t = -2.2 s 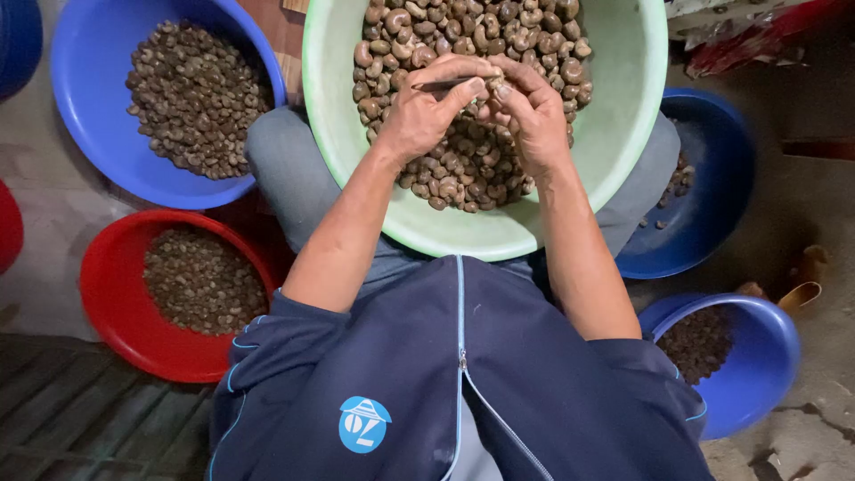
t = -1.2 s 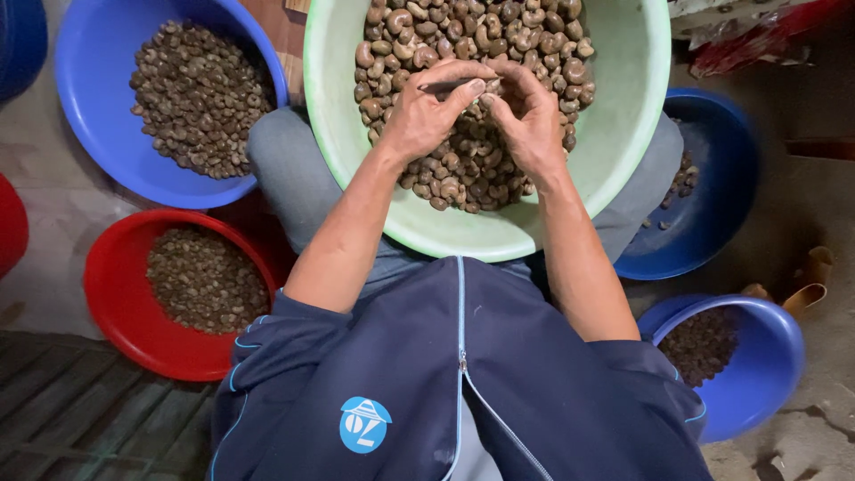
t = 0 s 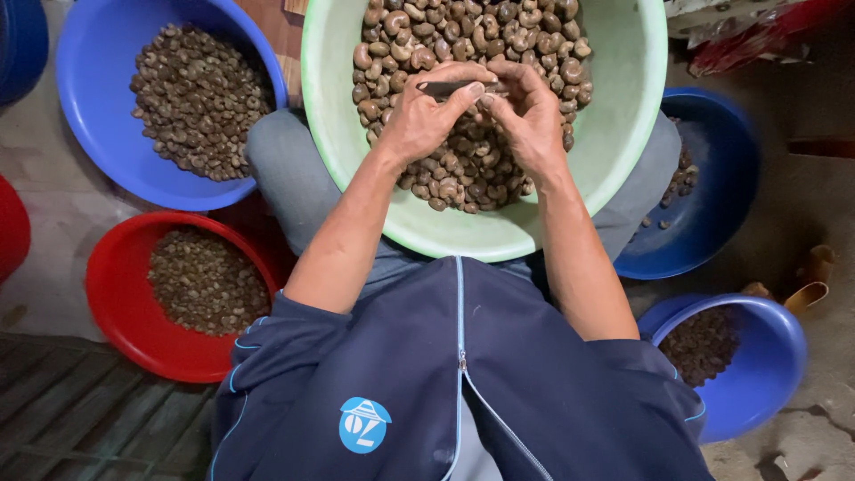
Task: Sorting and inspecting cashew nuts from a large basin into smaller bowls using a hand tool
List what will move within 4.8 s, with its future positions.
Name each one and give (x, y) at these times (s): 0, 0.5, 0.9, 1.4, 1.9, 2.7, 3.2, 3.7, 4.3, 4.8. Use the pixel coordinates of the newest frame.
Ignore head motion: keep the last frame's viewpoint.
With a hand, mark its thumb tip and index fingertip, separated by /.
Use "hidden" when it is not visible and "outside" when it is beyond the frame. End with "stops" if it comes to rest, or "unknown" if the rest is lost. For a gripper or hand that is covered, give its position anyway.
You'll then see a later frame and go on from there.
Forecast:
right hand: (482, 100)/(490, 66) (482, 106)/(492, 69) (489, 98)/(493, 63) (499, 88)/(497, 69) (490, 93)/(489, 70) (484, 97)/(485, 69) stops

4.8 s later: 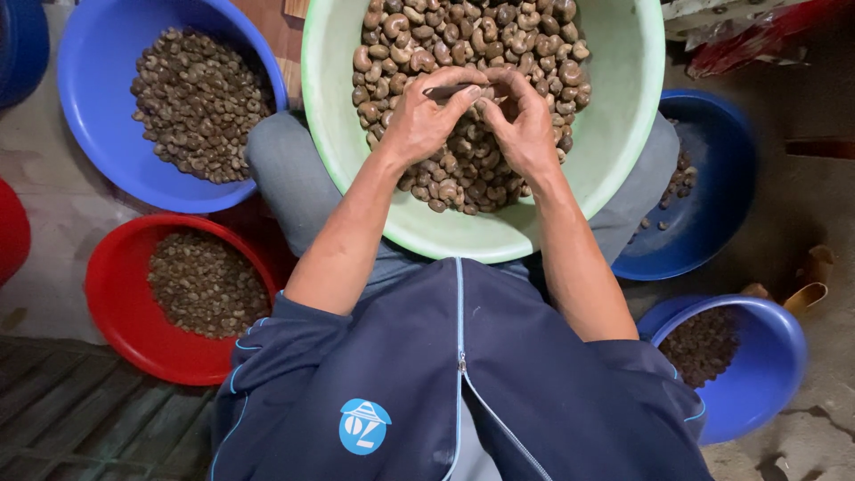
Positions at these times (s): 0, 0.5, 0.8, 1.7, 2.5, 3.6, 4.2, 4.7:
brown cashew nut: (488, 94) (486, 95) (486, 96) (483, 101) (481, 102) (485, 100) (487, 97) (577, 78)
right hand: (480, 105)/(482, 78) (479, 106)/(482, 81) (479, 107)/(481, 83) (477, 110)/(482, 84) (476, 114)/(486, 82) (476, 105)/(481, 85) (478, 105)/(483, 79) (562, 93)/(586, 62)

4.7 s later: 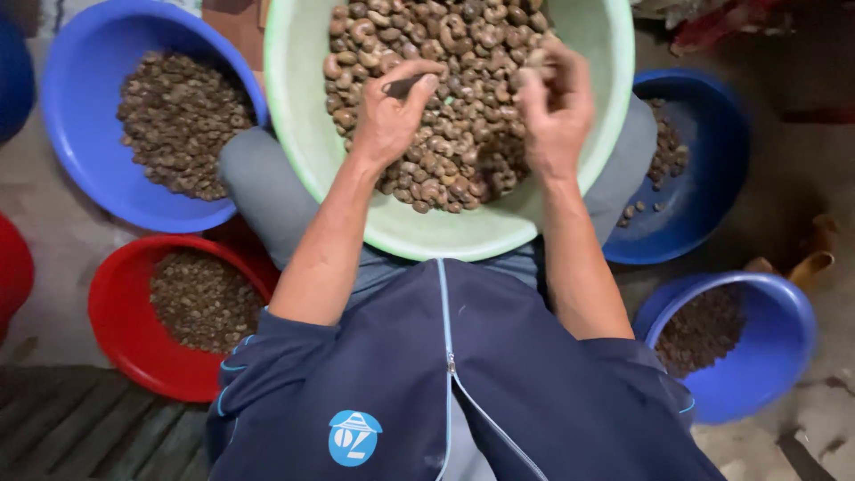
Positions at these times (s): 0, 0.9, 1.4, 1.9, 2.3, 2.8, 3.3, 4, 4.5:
right hand: (526, 79)/(545, 44) (557, 82)/(569, 47) (491, 83)/(490, 64) (446, 93)/(448, 67) (451, 87)/(447, 66) (452, 96)/(449, 63) (455, 90)/(449, 60) (461, 86)/(450, 64) (466, 81)/(454, 62)

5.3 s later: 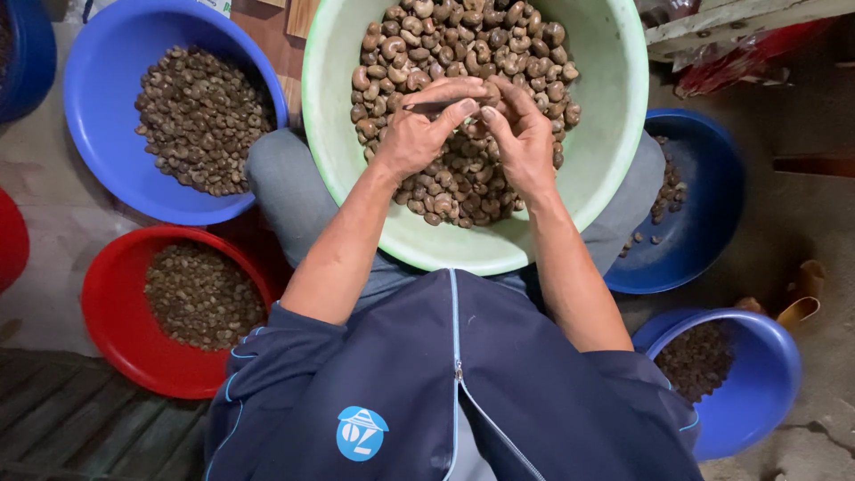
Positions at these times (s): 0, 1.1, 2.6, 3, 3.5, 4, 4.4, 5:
brown cashew nut: (489, 96) (487, 100) (488, 106) (488, 106) (492, 103) (488, 111) (487, 113) (482, 116)
right hand: (486, 114)/(493, 78) (477, 121)/(490, 85) (484, 119)/(490, 88) (485, 117)/(490, 90) (495, 110)/(491, 86) (485, 122)/(492, 86) (479, 123)/(488, 95) (474, 128)/(484, 97)

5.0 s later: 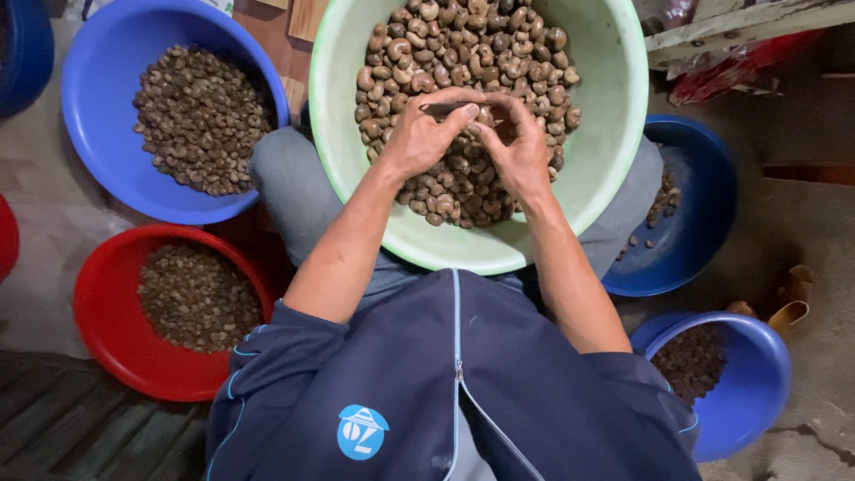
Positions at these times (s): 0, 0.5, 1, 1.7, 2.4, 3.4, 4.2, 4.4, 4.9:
small dark peeling knife: (448, 108) (450, 113) (450, 113) (451, 115) (450, 114) (431, 94) (441, 98) (441, 98) (442, 107)
brown cashew nut: hidden hidden hidden hidden hidden hidden hidden (500, 105) (481, 110)
left hand: (469, 114)/(483, 100) (474, 120)/(485, 109) (475, 118)/(486, 107) (477, 123)/(486, 113) (476, 121)/(487, 109) (453, 94)/(461, 82) (461, 101)/(470, 87) (462, 101)/(472, 86) (469, 111)/(480, 95)
right hand: (475, 129)/(485, 99) (473, 131)/(484, 100) (475, 130)/(484, 97) (480, 128)/(489, 96) (475, 129)/(487, 98) (685, 193)/(725, 186) (509, 128)/(520, 116) (493, 111)/(497, 97) (485, 108)/(486, 90)

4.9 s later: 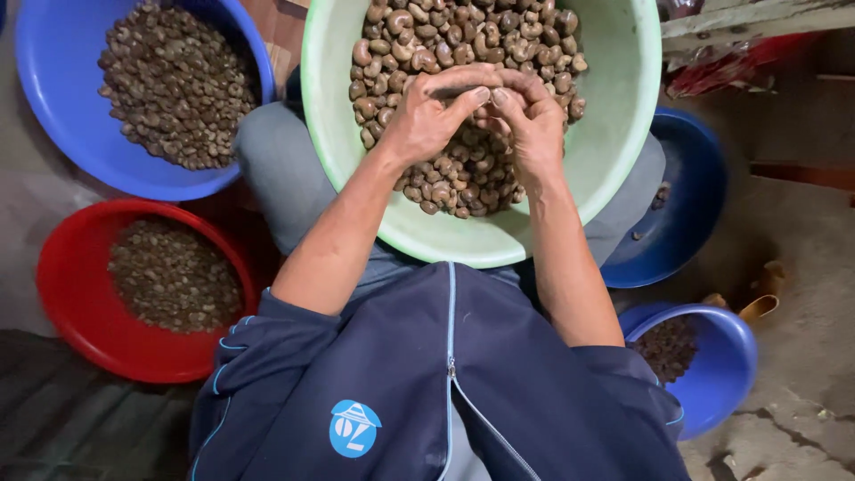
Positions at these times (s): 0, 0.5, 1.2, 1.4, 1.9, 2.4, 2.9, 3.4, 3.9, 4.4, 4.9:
right hand: (498, 95)/(500, 75) (493, 104)/(501, 70) (488, 107)/(503, 73) (483, 108)/(504, 73) (482, 112)/(502, 80) (482, 114)/(501, 78) (496, 104)/(500, 76) (508, 101)/(501, 76) (495, 108)/(503, 75) stops

